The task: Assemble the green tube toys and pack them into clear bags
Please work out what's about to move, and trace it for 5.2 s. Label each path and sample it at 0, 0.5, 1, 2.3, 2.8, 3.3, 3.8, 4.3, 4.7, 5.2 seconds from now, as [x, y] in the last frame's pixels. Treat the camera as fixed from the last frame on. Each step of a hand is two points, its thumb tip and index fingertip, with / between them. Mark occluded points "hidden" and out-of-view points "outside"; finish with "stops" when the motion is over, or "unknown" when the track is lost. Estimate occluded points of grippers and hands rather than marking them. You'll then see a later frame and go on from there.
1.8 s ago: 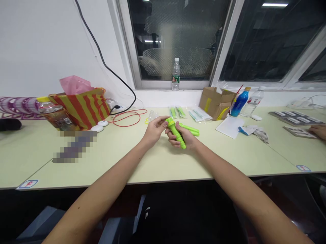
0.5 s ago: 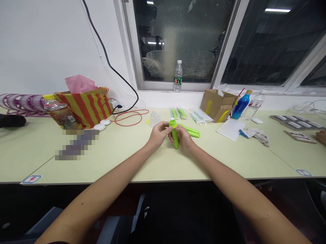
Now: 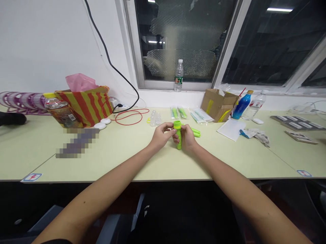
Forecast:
green ribbed toy tube: [178, 135] [182, 137] [185, 133] [182, 135] [181, 137] [182, 139] stops
clear plastic toy cap: hidden hidden [152, 119] [161, 120] [166, 115] [172, 118] [174, 119] [170, 118] [175, 119] [177, 117]
left hand: [176, 130]/[175, 127] [176, 132]/[177, 130] [151, 122]/[152, 117] [161, 117]/[161, 116] [170, 111]/[168, 110] [174, 113]/[171, 113] [169, 115]/[171, 116] [170, 113]/[163, 107] [174, 120]/[174, 111] [181, 121]/[178, 116]
right hand: [180, 126]/[175, 130] [182, 126]/[177, 131] [185, 120]/[179, 125] [178, 125]/[175, 130] [176, 127]/[173, 132] [175, 129]/[172, 134] [176, 127]/[174, 133] [173, 132]/[173, 135] stops

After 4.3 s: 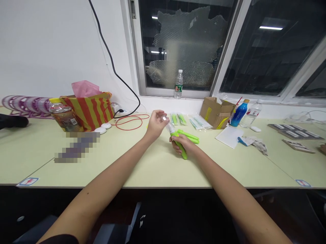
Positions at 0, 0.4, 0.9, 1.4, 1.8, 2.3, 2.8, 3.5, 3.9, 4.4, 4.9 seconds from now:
green ribbed toy tube: [180, 146] [182, 145] [182, 146] [181, 145] [182, 145] [183, 148] [180, 135] [178, 138] [178, 143] [179, 134] [176, 142]
clear plastic toy cap: [170, 125] [174, 125] [176, 124] [178, 123] [180, 124] [179, 125] [171, 119] [173, 125] [176, 127] [171, 122] [175, 123]
left hand: [169, 120]/[163, 114] [173, 126]/[173, 117] [179, 128]/[177, 122] [181, 128]/[181, 127] [180, 129]/[181, 126] [181, 132]/[183, 128] [176, 124]/[174, 120] [178, 116]/[175, 116] [182, 106]/[176, 119] [171, 104]/[170, 115] [178, 97]/[177, 114]
right hand: [172, 138]/[172, 141] [172, 139]/[176, 140] [173, 139]/[178, 140] [173, 141]/[179, 141] [173, 141]/[178, 139] [176, 142]/[180, 142] [173, 133]/[178, 135] [171, 136]/[175, 140] [171, 149]/[178, 148] [173, 135]/[177, 138] [169, 144]/[175, 145]

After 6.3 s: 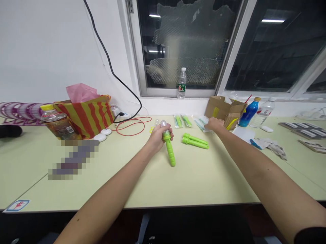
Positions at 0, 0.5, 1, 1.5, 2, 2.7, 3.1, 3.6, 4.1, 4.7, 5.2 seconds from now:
green ribbed toy tube: [170, 149] [170, 150] [168, 153] [191, 135] hidden hidden hidden [171, 135] [160, 139] [163, 143] [172, 118]
clear plastic toy cap: [164, 126] [164, 127] [166, 129] [201, 124] hidden hidden hidden [174, 112] [155, 115] [159, 117] [150, 100]
clear packaging bag: [203, 123] [204, 123] [210, 124] [214, 119] [220, 118] [238, 99] [237, 91] [196, 116] [185, 127] [192, 133] [195, 134]
left hand: [171, 126]/[169, 126] [171, 126]/[169, 127] [174, 130]/[171, 130] [202, 133]/[204, 129] [210, 136]/[214, 131] [213, 136]/[213, 132] unknown
right hand: [205, 126]/[212, 121] [206, 126]/[214, 121] [212, 128]/[220, 121] [215, 122]/[221, 120] [220, 120]/[228, 115] [246, 100]/[253, 93] [248, 94]/[254, 82] [208, 129]/[210, 117] [190, 139]/[192, 122] [186, 135]/[191, 129] [186, 137]/[191, 131]

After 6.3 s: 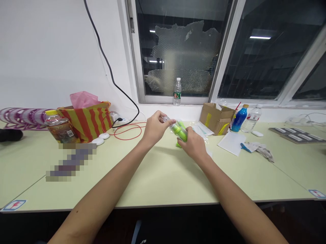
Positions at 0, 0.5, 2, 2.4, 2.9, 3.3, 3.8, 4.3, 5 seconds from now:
green ribbed toy tube: [181, 134] [184, 137] [175, 168] [177, 170] [176, 170] [176, 172] [174, 171] [175, 171] [177, 166]
clear plastic toy cap: [167, 120] [175, 128] [176, 142] [177, 143] [177, 143] [177, 144] [176, 145] [176, 144] [177, 140]
clear packaging bag: [187, 138] [187, 138] [176, 165] [178, 167] [177, 166] [176, 169] [174, 168] [175, 168] [178, 164]
left hand: [175, 122]/[168, 119] [177, 123]/[174, 121] [175, 135]/[174, 133] [174, 136]/[170, 130] [174, 136]/[174, 133] [175, 137]/[174, 136] [174, 137]/[173, 134] [172, 138]/[175, 141] [171, 134]/[170, 135]
right hand: [180, 139]/[185, 134] [181, 138]/[185, 133] [180, 135]/[178, 137] [181, 136]/[179, 137] [182, 136]/[180, 136] [181, 138]/[180, 137] [183, 137]/[182, 137] [186, 140]/[182, 142] [183, 138]/[185, 142]

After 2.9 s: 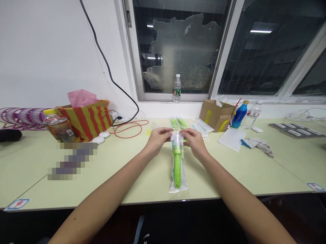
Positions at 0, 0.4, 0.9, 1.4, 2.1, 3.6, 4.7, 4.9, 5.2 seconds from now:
green ribbed toy tube: [177, 167] [177, 169] [175, 168] [176, 168] [178, 163] [179, 146] [181, 123] stops
clear plastic toy cap: [177, 140] [177, 142] [176, 143] [176, 141] [178, 137] [168, 129] hidden hidden hidden
clear packaging bag: [178, 163] [177, 165] [175, 165] [176, 165] [180, 161] [178, 144] [181, 123] stops
left hand: [174, 133]/[174, 130] [176, 134]/[175, 134] [175, 134]/[174, 132] [173, 135]/[175, 138] [171, 131]/[170, 132] [165, 126]/[165, 130] [159, 133]/[160, 135] stops
right hand: [182, 134]/[180, 134] [182, 135]/[180, 134] [184, 135]/[182, 134] [186, 137]/[182, 139] [183, 135]/[185, 139] [186, 153]/[182, 154] [179, 121]/[184, 121] [178, 123]/[184, 123] [176, 127]/[179, 124]

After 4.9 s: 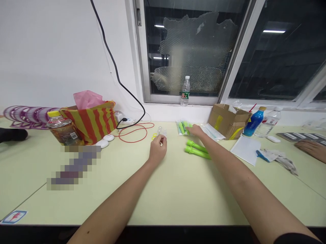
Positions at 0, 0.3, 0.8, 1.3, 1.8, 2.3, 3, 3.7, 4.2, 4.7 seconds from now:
green ribbed toy tube: [197, 146] [197, 146] [197, 146] [197, 146] [198, 148] [202, 138] [188, 159] [191, 158] [190, 159] [188, 157]
small yellow ring: hidden hidden hidden hidden hidden hidden hidden [151, 141] [150, 138] [160, 134]
clear plastic toy cap: [164, 132] [164, 132] [164, 132] [164, 132] [166, 134] [168, 137] [165, 154] stops
left hand: [166, 140]/[167, 142] [167, 140]/[168, 142] [167, 140]/[168, 142] [158, 136]/[158, 127] [166, 136]/[167, 132] [170, 132]/[171, 131] [149, 137]/[151, 137] [154, 140]/[156, 136] [152, 140]/[153, 140] [161, 133]/[162, 136]
right hand: [186, 128]/[192, 128] [183, 132]/[186, 128] [180, 130]/[181, 127] [193, 136]/[189, 138] [200, 145]/[198, 146] [206, 141]/[202, 139] [186, 152]/[187, 158] [189, 150]/[189, 158] [186, 153]/[189, 159] [185, 157]/[183, 145]

